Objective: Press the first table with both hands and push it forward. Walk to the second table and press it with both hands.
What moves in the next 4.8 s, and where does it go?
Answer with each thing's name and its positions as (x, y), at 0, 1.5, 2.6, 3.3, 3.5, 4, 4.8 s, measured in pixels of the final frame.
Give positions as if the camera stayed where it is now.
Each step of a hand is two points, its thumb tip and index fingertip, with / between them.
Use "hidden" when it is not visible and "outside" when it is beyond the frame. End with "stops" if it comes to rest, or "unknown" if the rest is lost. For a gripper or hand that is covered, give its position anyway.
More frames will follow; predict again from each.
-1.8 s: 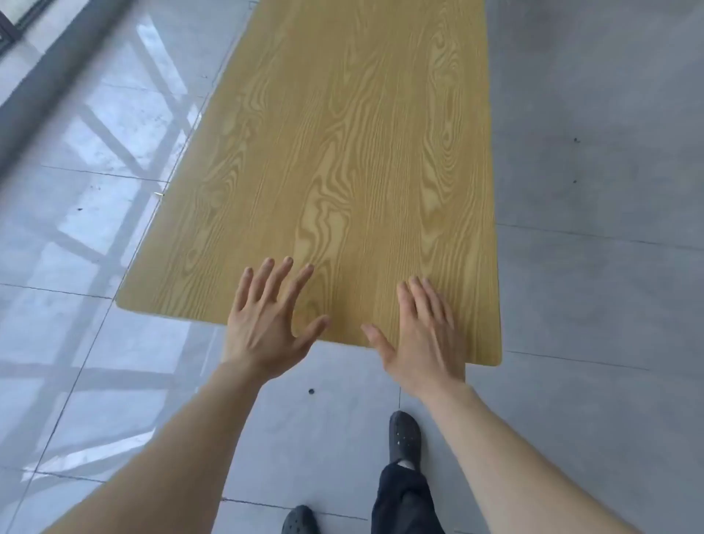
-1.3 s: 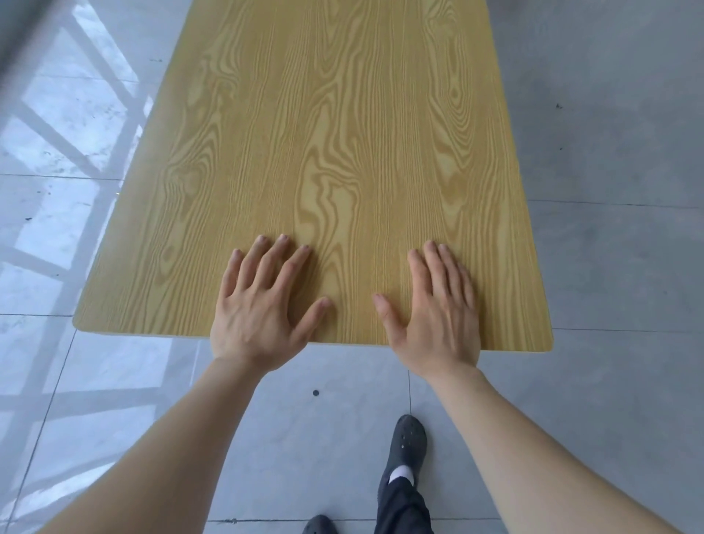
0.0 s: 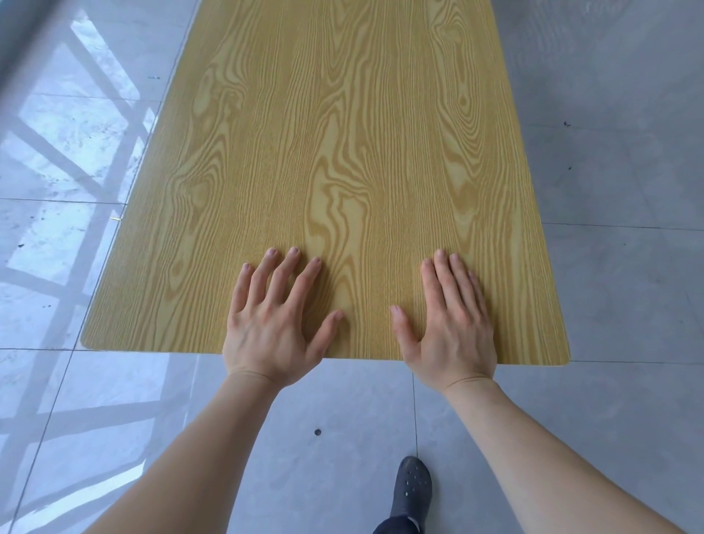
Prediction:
wood-grain rectangular table: (341, 105) (349, 32) (262, 105) (262, 105) (262, 105) (262, 105) hidden
left hand: (334, 309)/(309, 261) (344, 192)/(321, 158) (528, 71)/(485, 53) outside outside outside outside
right hand: (401, 302)/(437, 260) (397, 188)/(428, 159) (571, 71)/(577, 77) outside outside outside outside

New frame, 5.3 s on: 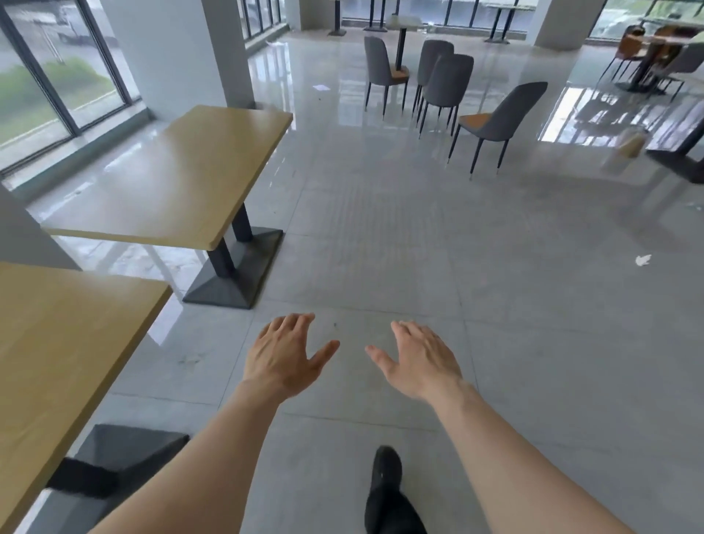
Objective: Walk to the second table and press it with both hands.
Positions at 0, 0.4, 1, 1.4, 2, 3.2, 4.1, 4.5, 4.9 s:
wood-grain rectangular table: (189, 165) (189, 165) (189, 165) (189, 165) (189, 165) (189, 165) (210, 184) (206, 190) (201, 200)
left hand: (338, 338)/(312, 310) (368, 196)/(348, 190) (342, 113)/(328, 115) (334, 89)/(322, 91) (290, 75)/(277, 80) (247, 93)/(245, 102) (250, 112)/(254, 122) (249, 117)/(253, 125) (245, 122)/(249, 130)
right hand: (372, 344)/(399, 318) (389, 199)/(404, 195) (358, 115)/(368, 115) (347, 87)/(354, 88) (299, 70)/(300, 72) (242, 91)/(228, 97) (238, 114)/(227, 118) (237, 116)/(225, 121) (232, 121)/(219, 126)

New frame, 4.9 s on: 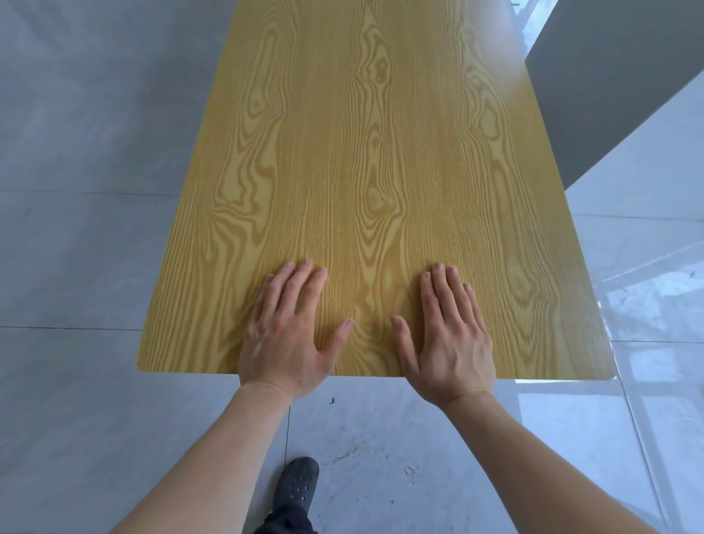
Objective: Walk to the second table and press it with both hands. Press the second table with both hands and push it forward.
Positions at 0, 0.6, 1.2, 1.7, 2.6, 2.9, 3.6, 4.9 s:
wood-grain rectangular table: (374, 116) (372, 96) (378, 99) (404, 79) (404, 79) (404, 79) (404, 79) (410, 91)
left hand: (344, 315)/(317, 269) (345, 271)/(318, 232) (350, 276)/(321, 232) (137, 181)/(136, 147) outside outside outside outside
right hand: (402, 314)/(436, 274) (398, 270)/(432, 237) (396, 273)/(429, 240) (188, 175)/(251, 153) outside outside outside outside

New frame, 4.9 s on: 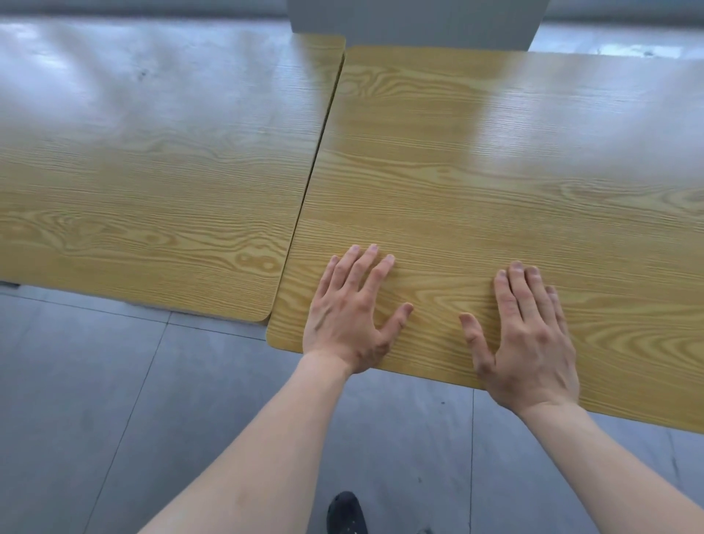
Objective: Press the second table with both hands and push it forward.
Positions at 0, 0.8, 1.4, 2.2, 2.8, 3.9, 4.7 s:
wood-grain rectangular table: (572, 209) (582, 202) (601, 229) (601, 229) (547, 206) (530, 171) (609, 138)
left hand: (408, 301)/(389, 253) (412, 274)/(395, 231) (428, 158)/(411, 121) (454, 42)/(444, 21) (451, 47)/(428, 57) (427, 45)/(418, 34) (381, 128)/(364, 100)
right hand: (470, 315)/(510, 274) (469, 288)/(511, 250) (500, 171)/(533, 158) (496, 32)/(529, 28) (468, 42)/(497, 62) (450, 46)/(479, 39) (430, 147)/(457, 126)

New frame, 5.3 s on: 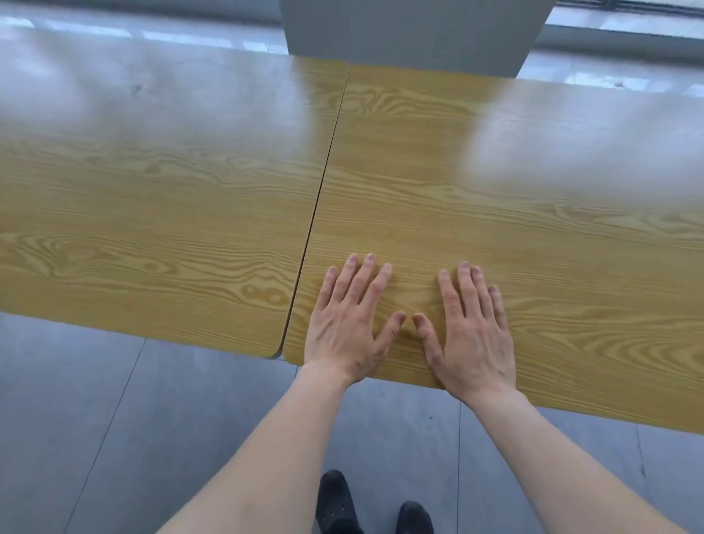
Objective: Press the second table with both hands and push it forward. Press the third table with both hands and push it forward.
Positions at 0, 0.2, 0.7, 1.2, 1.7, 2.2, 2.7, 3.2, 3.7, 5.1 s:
wood-grain rectangular table: (572, 226) (557, 231) (548, 225) (594, 209) (594, 209) (594, 209) hidden hidden hidden hidden
left hand: (402, 311)/(387, 264) (396, 307)/(383, 262) (385, 304)/(379, 262) (381, 301)/(367, 259) (246, 216)/(229, 180) outside outside outside outside outside
right hand: (420, 312)/(449, 274) (416, 313)/(450, 271) (410, 315)/(446, 273) (406, 307)/(438, 269) (308, 230)/(343, 188) outside outside outside outside outside

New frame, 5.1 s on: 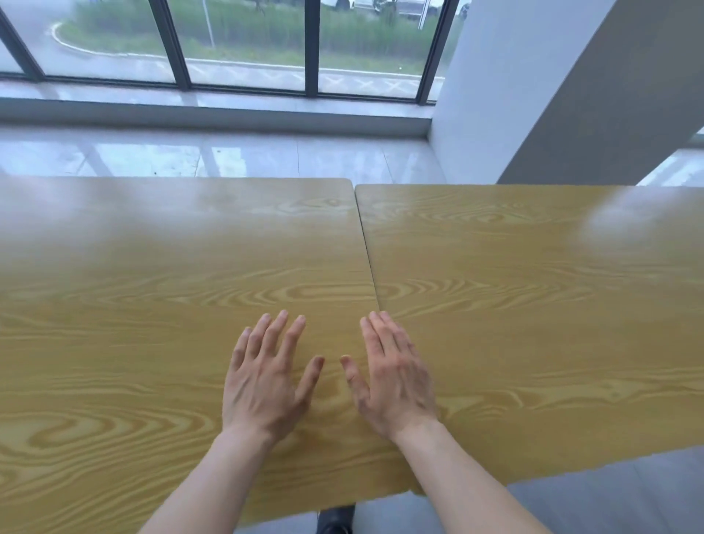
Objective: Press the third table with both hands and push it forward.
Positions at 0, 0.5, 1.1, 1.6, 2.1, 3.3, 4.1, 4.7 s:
wood-grain rectangular table: (110, 319) (110, 319) (217, 274) (223, 278) (225, 281) (155, 322) (168, 320) (146, 322)
left hand: (317, 356)/(300, 321) (286, 190)/(273, 178) (290, 177)/(273, 196) (291, 179)/(274, 197) (293, 182)/(275, 200) (301, 431)/(296, 382) (316, 434)/(303, 379) (318, 434)/(305, 379)
right hand: (347, 352)/(366, 318) (313, 195)/(329, 176) (302, 180)/(316, 191) (303, 182)/(319, 191) (303, 188)/(320, 197) (320, 417)/(340, 379) (335, 434)/(353, 386) (333, 434)/(352, 385)

